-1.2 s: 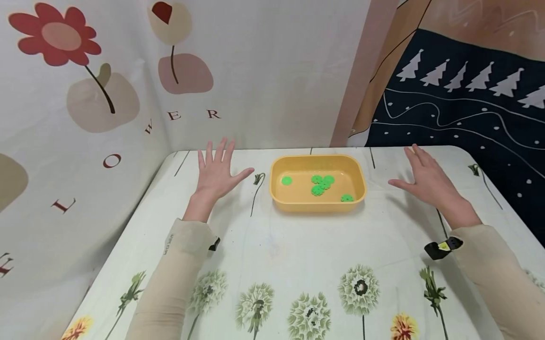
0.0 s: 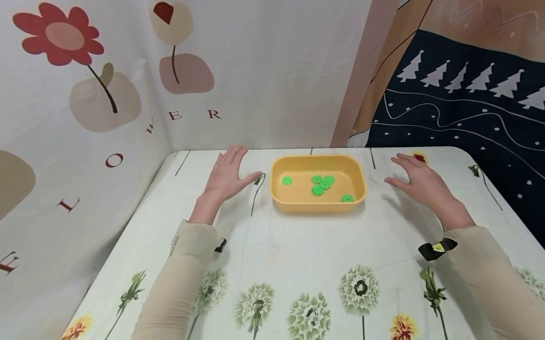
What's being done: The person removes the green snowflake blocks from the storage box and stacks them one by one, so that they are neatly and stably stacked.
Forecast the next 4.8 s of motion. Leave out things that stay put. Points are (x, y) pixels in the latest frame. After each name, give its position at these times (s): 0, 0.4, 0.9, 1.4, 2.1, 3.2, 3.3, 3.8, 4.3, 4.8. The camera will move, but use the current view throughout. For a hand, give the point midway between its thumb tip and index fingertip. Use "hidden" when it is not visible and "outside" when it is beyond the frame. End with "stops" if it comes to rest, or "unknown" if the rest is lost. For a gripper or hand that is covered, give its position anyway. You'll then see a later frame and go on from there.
left hand: (246, 160) (250, 161) (257, 165) (266, 172) (273, 178) (275, 181) unknown
right hand: (382, 169) (376, 168) (368, 166) (362, 166) (354, 167) (328, 168) (325, 169) (314, 173) (315, 181) (316, 192)

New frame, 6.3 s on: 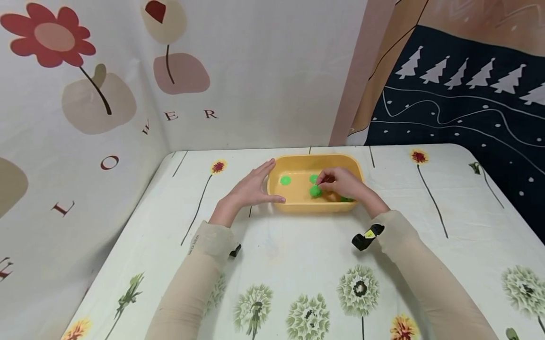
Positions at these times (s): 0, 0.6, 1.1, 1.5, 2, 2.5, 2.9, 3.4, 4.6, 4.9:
green snowflake block: (315, 192) (315, 190) (315, 187) (319, 185) (318, 194) (316, 205) (315, 217) (314, 231) stops
right hand: (311, 187) (311, 184) (312, 182) (319, 182) (319, 191) (317, 202) (314, 214) (312, 228) stops

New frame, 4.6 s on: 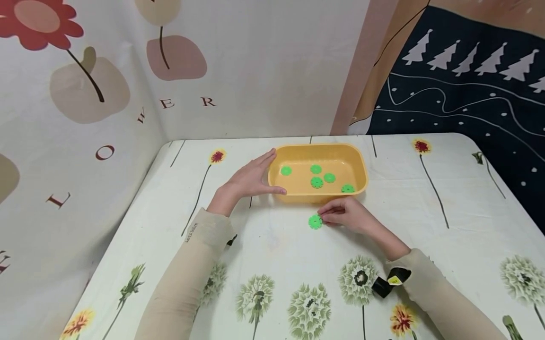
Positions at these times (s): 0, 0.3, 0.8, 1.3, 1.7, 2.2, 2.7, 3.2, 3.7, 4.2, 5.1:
right hand: (314, 217) (316, 216) (316, 214) (318, 210) (318, 208) (319, 199) (317, 187) (309, 173) (307, 171) (304, 181) (307, 183)

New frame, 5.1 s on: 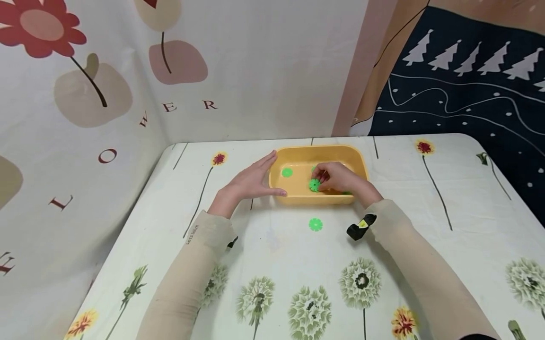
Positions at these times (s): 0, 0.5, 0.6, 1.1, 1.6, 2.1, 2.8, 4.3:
green snowflake block: (314, 185) (312, 183) (312, 183) (313, 182) (311, 182) (310, 177) (318, 178) (316, 222)
right hand: (308, 185) (309, 180) (309, 179) (308, 177) (307, 177) (306, 172) (316, 173) (314, 219)

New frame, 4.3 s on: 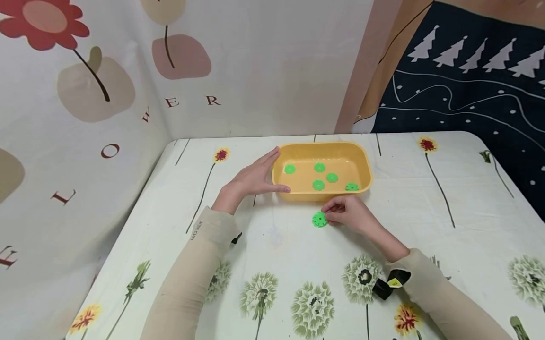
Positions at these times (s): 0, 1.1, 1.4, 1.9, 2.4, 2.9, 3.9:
right hand: (317, 216) (315, 216) (316, 217) (314, 218) (314, 218) (317, 216) (315, 190)

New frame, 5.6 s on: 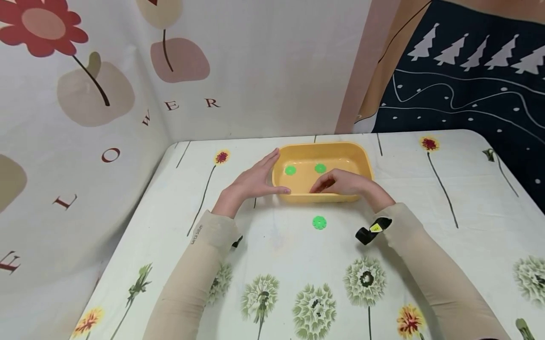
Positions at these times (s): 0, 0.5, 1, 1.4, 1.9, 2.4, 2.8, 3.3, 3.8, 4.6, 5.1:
green snowflake block: hidden hidden (315, 190) (316, 190) (313, 190) (313, 187) (313, 183) (314, 180) (318, 178) (321, 196) (320, 206)
right hand: (308, 194) (308, 193) (307, 187) (309, 185) (308, 187) (309, 183) (310, 179) (311, 176) (317, 175) (320, 193) (320, 203)

